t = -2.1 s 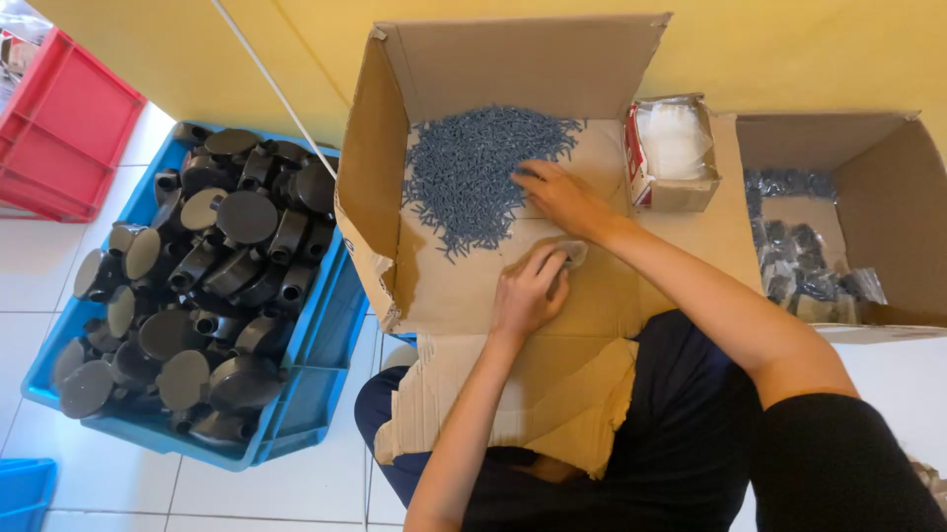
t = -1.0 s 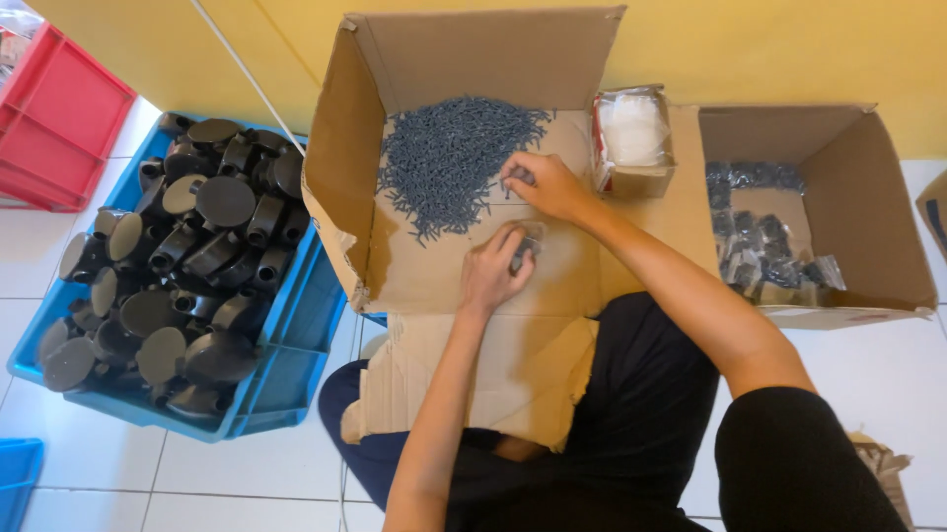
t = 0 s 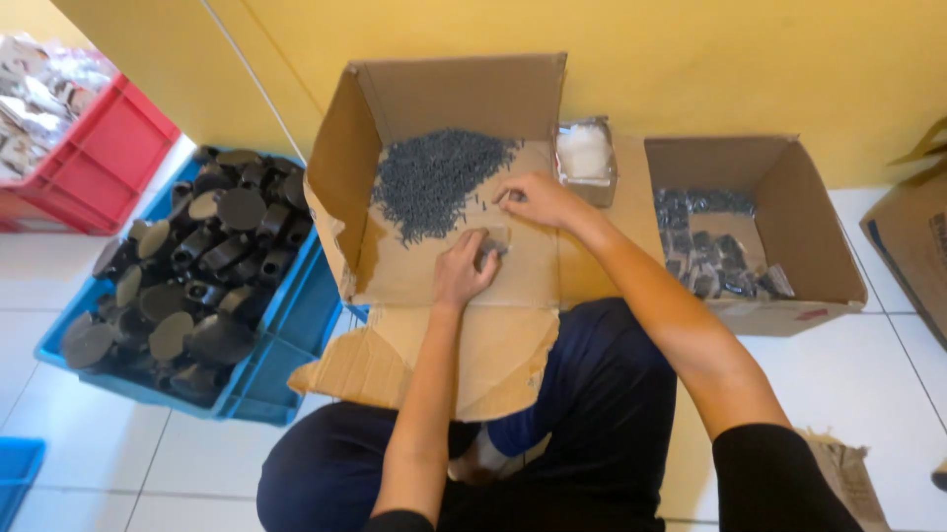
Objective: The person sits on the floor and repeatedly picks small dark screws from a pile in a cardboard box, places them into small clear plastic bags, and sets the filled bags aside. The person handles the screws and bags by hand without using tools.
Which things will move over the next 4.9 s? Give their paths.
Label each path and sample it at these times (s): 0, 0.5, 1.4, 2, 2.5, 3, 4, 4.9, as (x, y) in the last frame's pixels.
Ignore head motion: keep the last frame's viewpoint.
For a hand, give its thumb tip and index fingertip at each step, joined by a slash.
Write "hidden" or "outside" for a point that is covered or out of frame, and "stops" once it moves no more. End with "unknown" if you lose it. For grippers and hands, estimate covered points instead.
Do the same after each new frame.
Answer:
right hand: (501, 206)/(491, 202) (493, 220)/(488, 219) (491, 222)/(490, 221) (495, 237)/(493, 236) (498, 244)/(500, 248) (488, 215)/(499, 223) (483, 204)/(482, 201) (496, 231)/(491, 235)

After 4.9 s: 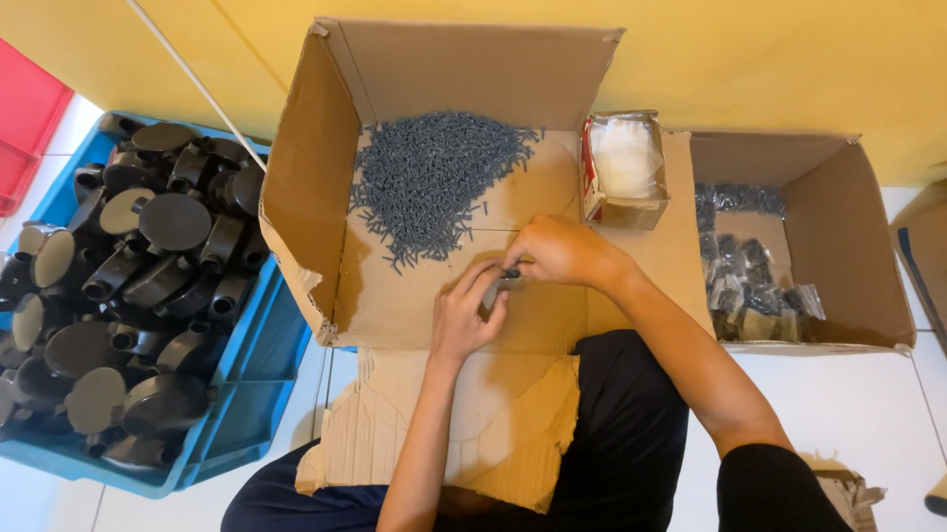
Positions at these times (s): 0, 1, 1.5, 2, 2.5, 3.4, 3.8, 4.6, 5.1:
left hand: (507, 290)/(509, 272) (502, 283)/(509, 277) (486, 273)/(487, 265) (488, 266)/(499, 264) (482, 269)/(484, 272) (496, 275)/(506, 267) (496, 265)/(474, 274) (491, 266)/(478, 288) (496, 276)/(483, 280)
right hand: (518, 269)/(510, 273) (530, 273)/(528, 283) (519, 275)/(522, 275) (518, 277)/(517, 280) (522, 277)/(528, 267) (507, 253)/(508, 248) (507, 259)/(508, 254) (505, 265)/(505, 260) (501, 215)/(496, 212)

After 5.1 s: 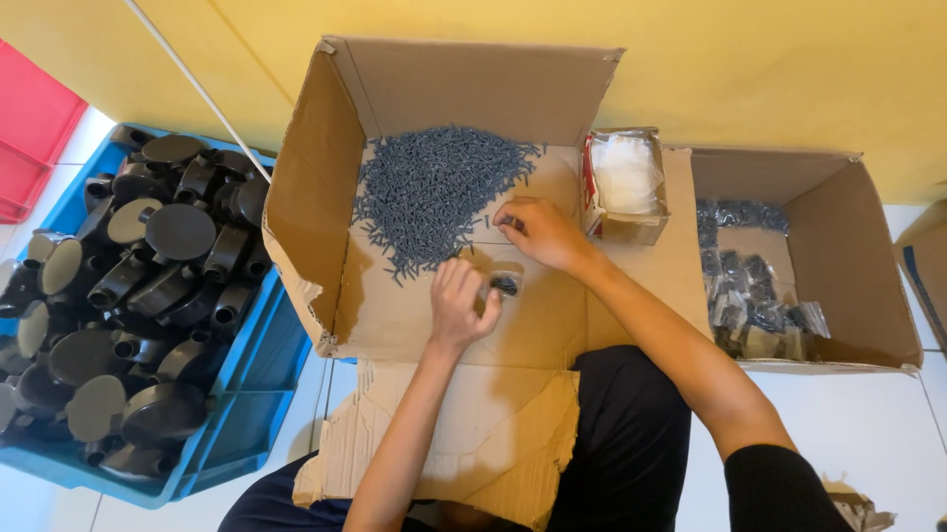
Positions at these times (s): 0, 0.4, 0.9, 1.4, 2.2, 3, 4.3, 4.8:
left hand: (496, 288)/(483, 291) (507, 309)/(505, 285) (502, 298)/(500, 274) (489, 291)/(500, 267) (508, 292)/(508, 275) (499, 291)/(501, 269) stops
right hand: (501, 227)/(496, 225) (496, 229)/(491, 228) (495, 221)/(499, 219) (510, 248)/(510, 246) (512, 271)/(508, 270) (513, 281)/(512, 277) (496, 295)/(515, 292) (489, 210)/(483, 197)

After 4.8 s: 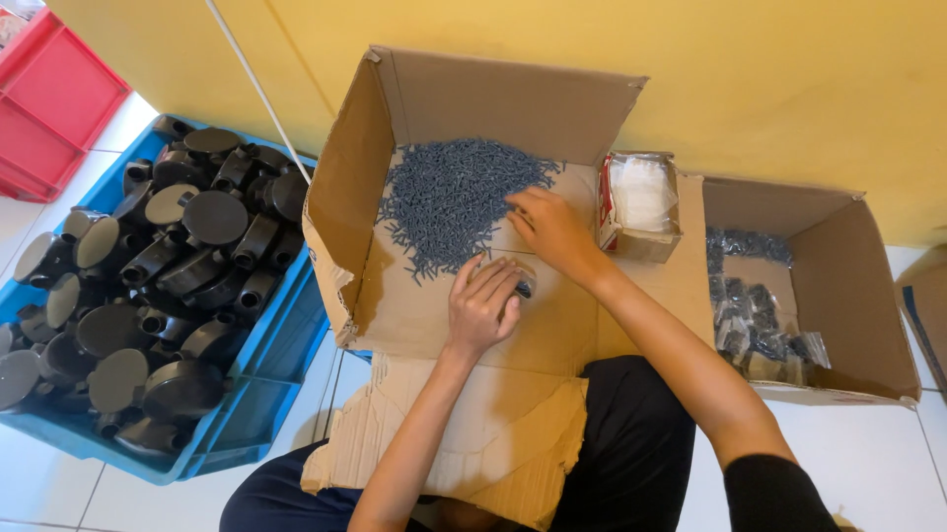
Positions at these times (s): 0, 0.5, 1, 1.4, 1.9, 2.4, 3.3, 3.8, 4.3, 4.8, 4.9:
left hand: (519, 296)/(522, 273) (519, 290)/(522, 271) (515, 291)/(522, 273) (525, 290)/(527, 270) (524, 286)/(525, 261) (516, 284)/(519, 261) (511, 284)/(515, 259) (508, 281)/(514, 257) (510, 285)/(514, 262) (516, 290)/(499, 244) (517, 292)/(497, 237)
right hand: (511, 217)/(506, 205) (505, 198)/(503, 191) (506, 209)/(508, 204) (529, 218)/(535, 218) (560, 229)/(560, 222) (536, 204)/(531, 198) (519, 263)/(515, 260) (527, 285)/(528, 280) (532, 275)/(535, 277) (514, 290)/(521, 287) (507, 289)/(514, 285)

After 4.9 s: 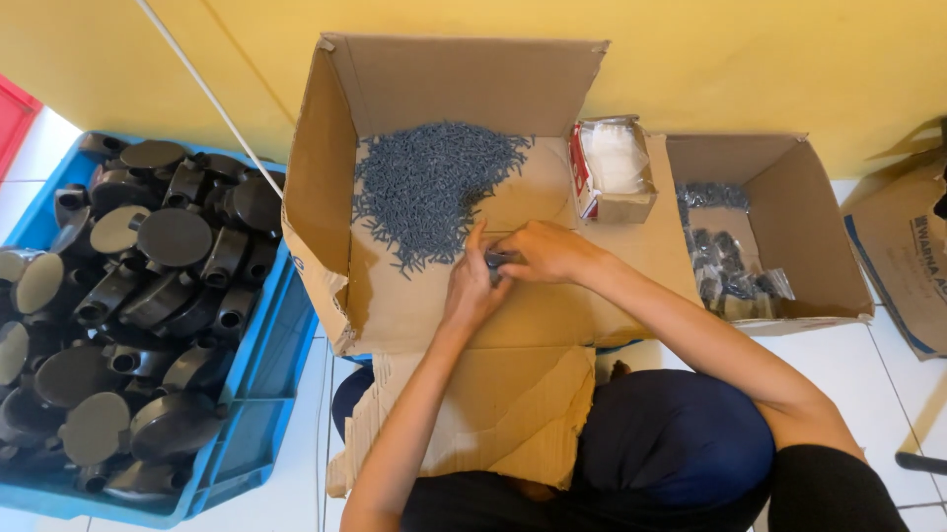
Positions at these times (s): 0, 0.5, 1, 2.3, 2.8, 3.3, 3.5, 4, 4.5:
small clear plastic bag of dark screws: (496, 262) (499, 262) (497, 267) (494, 265) (502, 262) (511, 265) (520, 264) stops
left hand: (509, 272)/(482, 220) (508, 273)/(489, 222) (515, 280)/(493, 218) (511, 270)/(486, 217) (516, 274)/(493, 219) (506, 279)/(493, 231) (506, 273)/(512, 250) stops
right hand: (501, 271)/(507, 265) (513, 267)/(512, 271) (508, 272)/(508, 273) (520, 261)/(524, 261) (541, 267)/(525, 248) (540, 258)/(532, 251) (537, 261)/(530, 258) (530, 267)/(524, 262) (531, 264)/(524, 262)

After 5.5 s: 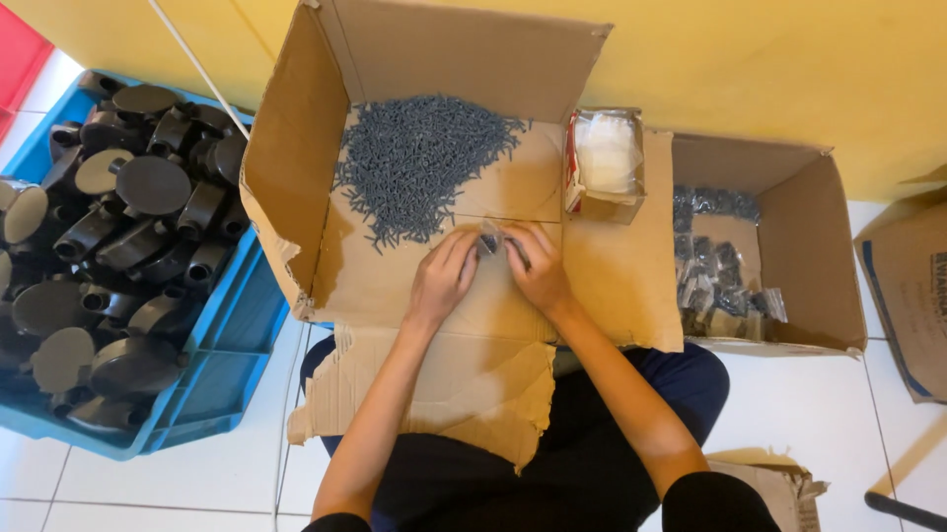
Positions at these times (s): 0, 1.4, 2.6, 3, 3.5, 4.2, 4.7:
right hand: (506, 242)/(499, 228) (508, 202)/(507, 184) (503, 171)/(500, 164) (479, 236)/(479, 223) (481, 243)/(482, 241) (498, 203)/(493, 198) (474, 178)/(474, 176)

